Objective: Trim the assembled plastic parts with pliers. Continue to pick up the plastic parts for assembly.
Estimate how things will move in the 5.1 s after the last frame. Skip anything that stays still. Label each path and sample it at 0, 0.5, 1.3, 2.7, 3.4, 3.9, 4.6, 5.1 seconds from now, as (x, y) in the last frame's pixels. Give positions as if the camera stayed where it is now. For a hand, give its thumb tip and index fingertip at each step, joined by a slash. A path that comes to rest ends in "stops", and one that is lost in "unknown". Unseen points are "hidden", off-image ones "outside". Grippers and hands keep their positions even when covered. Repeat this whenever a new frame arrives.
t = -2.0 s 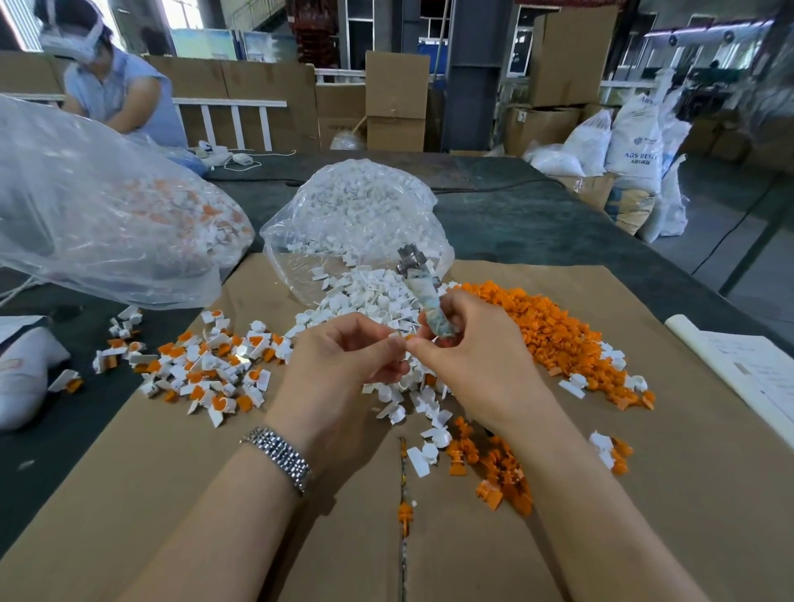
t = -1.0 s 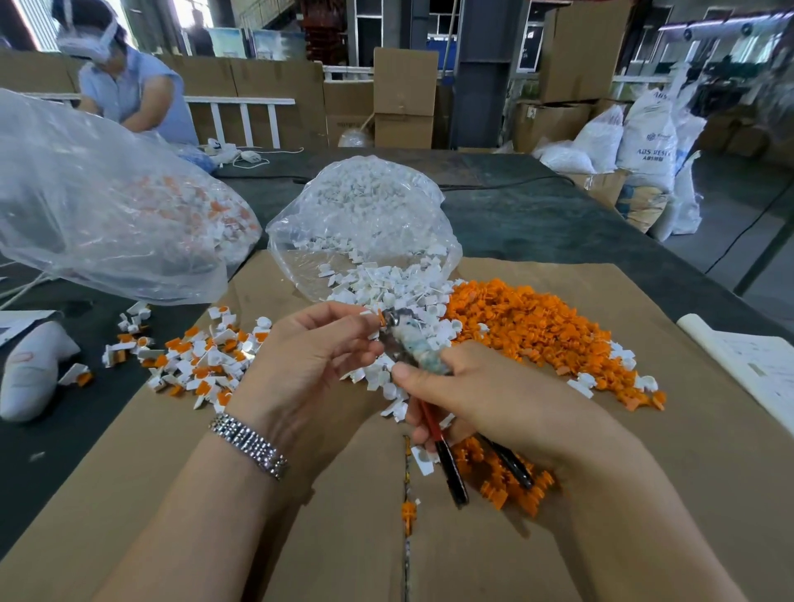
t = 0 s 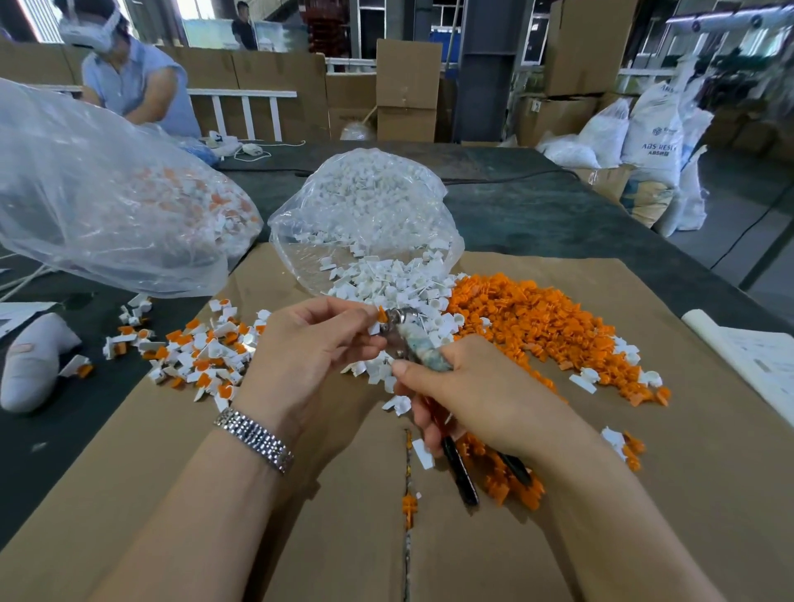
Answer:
red-and-black handled pliers: (443, 382) (441, 381) (497, 366) (544, 384) stops
assembled white-and-orange plastic part: (378, 318) (378, 317) (386, 343) (397, 348) (416, 337) (402, 344) hidden hidden
left hand: (374, 312)/(376, 319) (369, 309)/(375, 314) (385, 339)/(380, 341) (395, 336)/(388, 350) (407, 330)/(406, 342) (402, 330)/(396, 344) (281, 320)/(279, 325) (423, 421)/(412, 400)
right hand: (396, 365)/(414, 405) (394, 358)/(403, 395) (441, 354)/(470, 322) (406, 337)/(416, 345) (421, 332)/(424, 350) (413, 332)/(416, 328) (464, 361)/(473, 366) (452, 369)/(450, 364)

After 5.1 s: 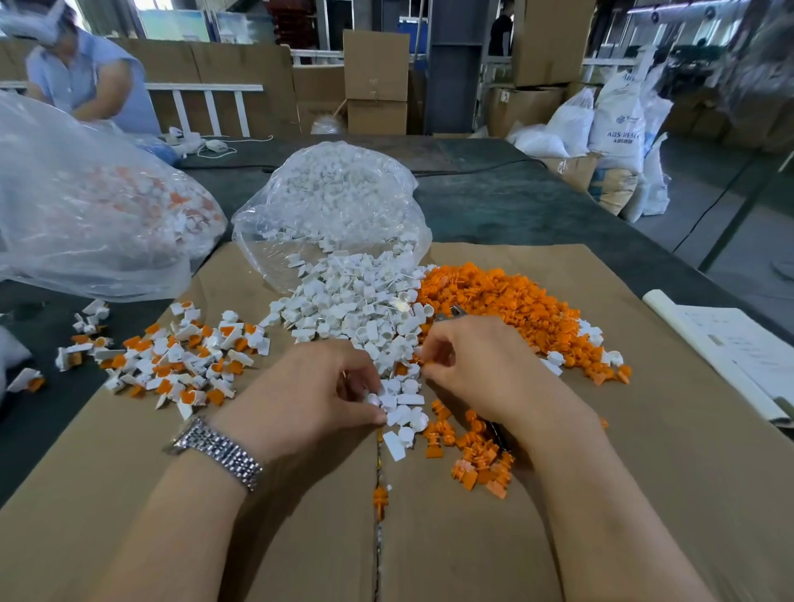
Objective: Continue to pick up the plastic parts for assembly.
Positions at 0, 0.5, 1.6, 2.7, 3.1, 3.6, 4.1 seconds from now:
small white plastic piece: (373, 398) (375, 327) (383, 328) (372, 320) (371, 326) (370, 320) (370, 318)
small orange plastic piece: (418, 360) (401, 316) (393, 318) (386, 320) (383, 327) (382, 322) (381, 320)
left hand: (392, 413)/(381, 393) (373, 336)/(382, 316) (376, 327)/(389, 310) (376, 329)/(384, 320) (378, 332)/(375, 324) (370, 331)/(372, 328) (366, 332)/(373, 327)
right hand: (421, 360)/(419, 355) (410, 307)/(406, 304) (386, 321)/(396, 319) (387, 336)/(378, 310) (393, 325)/(389, 315) (374, 338)/(378, 310) (378, 331)/(382, 310)

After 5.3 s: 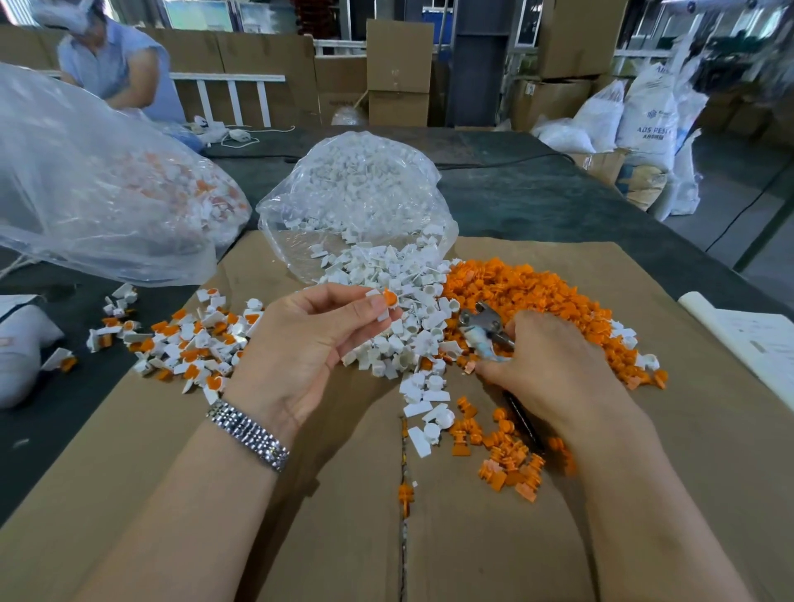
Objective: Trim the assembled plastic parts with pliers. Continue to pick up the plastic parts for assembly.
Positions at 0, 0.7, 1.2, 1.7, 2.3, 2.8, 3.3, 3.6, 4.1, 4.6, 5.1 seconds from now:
red-and-black handled pliers: (506, 367) (455, 348) (447, 359) (444, 361) (437, 353) (500, 339) (557, 360) stops
small white plastic piece: (376, 297) (367, 287) (365, 300) (367, 304) (368, 307) (371, 314) (388, 321) (399, 315) (396, 336) (407, 317) (396, 323)
small orange plastic piece: (390, 298) (380, 288) (375, 298) (376, 303) (374, 296) (381, 307) hidden hidden hidden (414, 315) (405, 313)
left hand: (384, 309)/(381, 299) (377, 294)/(368, 289) (371, 306)/(363, 304) (369, 316)/(361, 316) (363, 297)/(364, 307) (368, 299)/(368, 307) (380, 304)/(380, 318) (392, 302)/(389, 315) (389, 321)/(390, 334) (400, 313)/(413, 304) (391, 320)/(407, 320)
right hand: (467, 361)/(508, 343) (418, 354)/(424, 369) (393, 336)/(427, 378) (388, 338)/(426, 383) (388, 320)/(411, 371) (463, 323)/(494, 328) (388, 319)/(399, 320) (403, 315)/(408, 313) (402, 327)/(400, 330) (415, 315)/(415, 318) (402, 320)/(407, 313)

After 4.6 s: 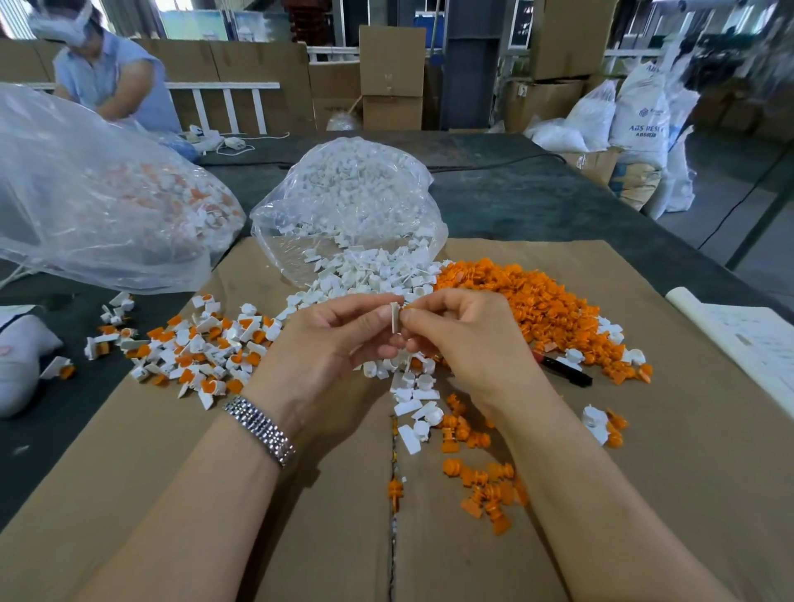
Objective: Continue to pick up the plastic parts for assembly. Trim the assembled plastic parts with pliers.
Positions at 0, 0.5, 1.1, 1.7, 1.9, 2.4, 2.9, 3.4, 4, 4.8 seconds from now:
small white plastic piece: (395, 318) (384, 323) (379, 302) (379, 292) (378, 293) (385, 297) (374, 297) (361, 298) hidden hidden
small orange plastic piece: (402, 315) (393, 314) (393, 304) (393, 293) (391, 299) (398, 300) (388, 296) (374, 303) hidden hidden
left hand: (388, 314)/(401, 305) (379, 321)/(395, 321) (381, 312)/(388, 312) (382, 298)/(405, 297) (383, 305)/(403, 296) (389, 303)/(405, 300) (381, 304)/(406, 290) (369, 300)/(387, 300) (331, 312)/(335, 303) (400, 340)/(413, 330)
right hand: (403, 315)/(403, 318) (390, 321)/(395, 313) (394, 306)/(395, 305) (420, 284)/(400, 303) (411, 284)/(399, 317) (414, 282)/(405, 325) (391, 307)/(390, 284) (472, 309)/(458, 316) (439, 402)/(449, 391) (438, 307)/(447, 306)

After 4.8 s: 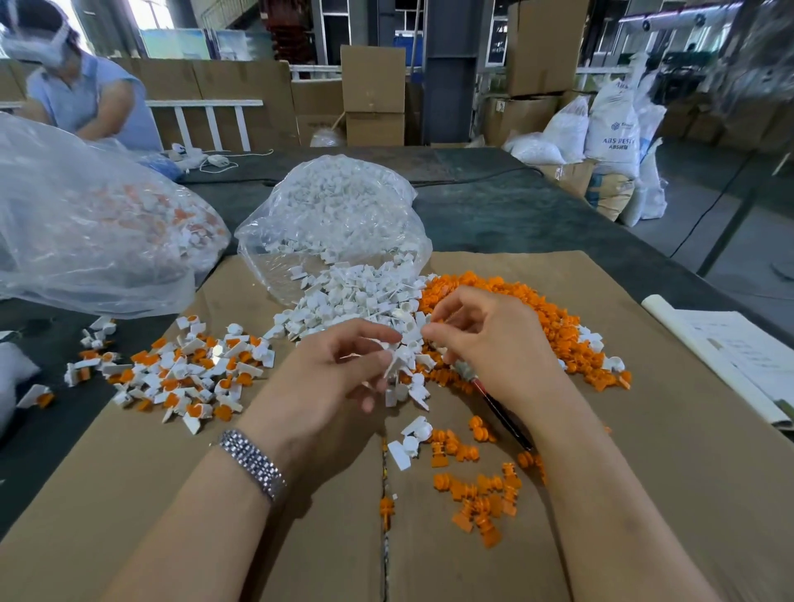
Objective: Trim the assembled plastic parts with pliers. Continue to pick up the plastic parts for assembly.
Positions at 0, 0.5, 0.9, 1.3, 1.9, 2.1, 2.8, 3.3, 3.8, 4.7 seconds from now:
red-and-black handled pliers: (481, 386) (481, 386) (481, 386) (481, 386) (481, 386) (481, 386) (481, 386) (481, 359) (439, 351) (412, 367)
small white plastic piece: (390, 351) (379, 336) (387, 345) (375, 333) (379, 334) (376, 340) (368, 341) (351, 328) (343, 314) (345, 321)
small orange plastic piece: (426, 326) (390, 331) (396, 338) (390, 329) (392, 338) (388, 344) (378, 338) (360, 324) (349, 307) (354, 317)
left hand: (386, 357)/(399, 347) (377, 341)/(391, 320) (383, 346)/(399, 326) (376, 338)/(385, 322) (380, 345)/(376, 348) (380, 352)/(374, 353) (372, 344)/(366, 344) (360, 328)/(355, 333) (345, 309)/(344, 309) (354, 327)/(349, 331)
right hand: (423, 323)/(432, 322) (400, 325)/(403, 327) (390, 337)/(404, 342) (387, 344)/(381, 314) (384, 353)/(389, 335) (380, 358)/(386, 341) (398, 344)/(415, 311) (448, 355)/(475, 357) (407, 352)/(421, 366) (360, 346)/(407, 373)

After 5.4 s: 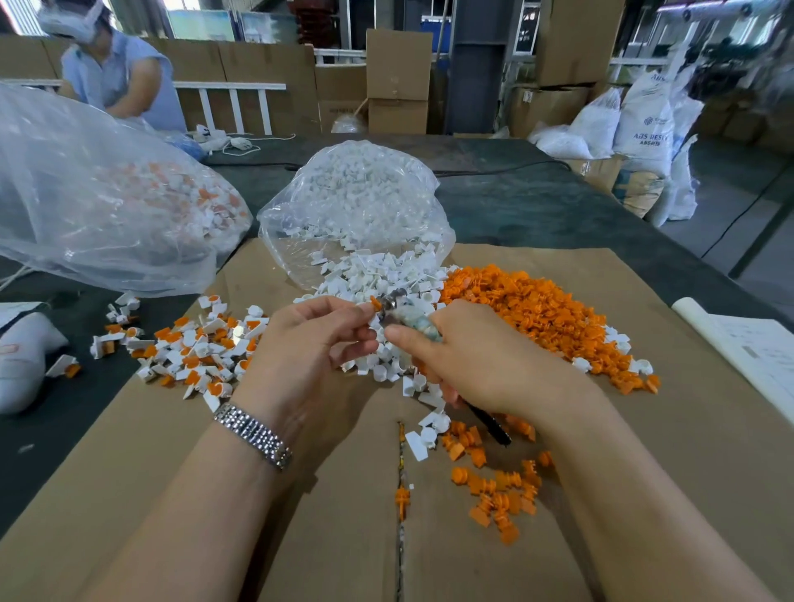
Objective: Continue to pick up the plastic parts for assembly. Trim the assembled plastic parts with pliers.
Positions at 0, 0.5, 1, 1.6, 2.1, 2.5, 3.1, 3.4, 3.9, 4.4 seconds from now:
red-and-black handled pliers: (447, 354) (445, 359) (520, 345) (535, 369) stops
small white plastic piece: (368, 307) (347, 301) hidden hidden hidden hidden hidden hidden hidden hidden
small orange plastic piece: (376, 304) (355, 300) hidden hidden hidden hidden hidden hidden hidden hidden
small white plastic piece: hidden hidden hidden (431, 437) (419, 388) (410, 354) (397, 321) (395, 323) stops
small orange plastic piece: hidden hidden hidden hidden (433, 387) (428, 351) (420, 305) (408, 308) (398, 318) (398, 319)
left hand: (371, 311)/(368, 320) (350, 305)/(350, 316) (305, 315)/(295, 312) (440, 458)/(436, 421) (425, 391)/(425, 382) (402, 358)/(422, 349) (391, 318)/(415, 316) (389, 317)/(418, 316) (389, 318)/(410, 319) (386, 314)/(396, 314)
right hand: (382, 326)/(433, 365) (385, 306)/(429, 368) (453, 348)/(489, 338) (441, 436)/(447, 416) (435, 391)/(436, 380) (434, 352)/(437, 342) (431, 302)/(424, 300) (418, 305)/(418, 307) (405, 314)/(405, 315) (405, 313)/(405, 322)

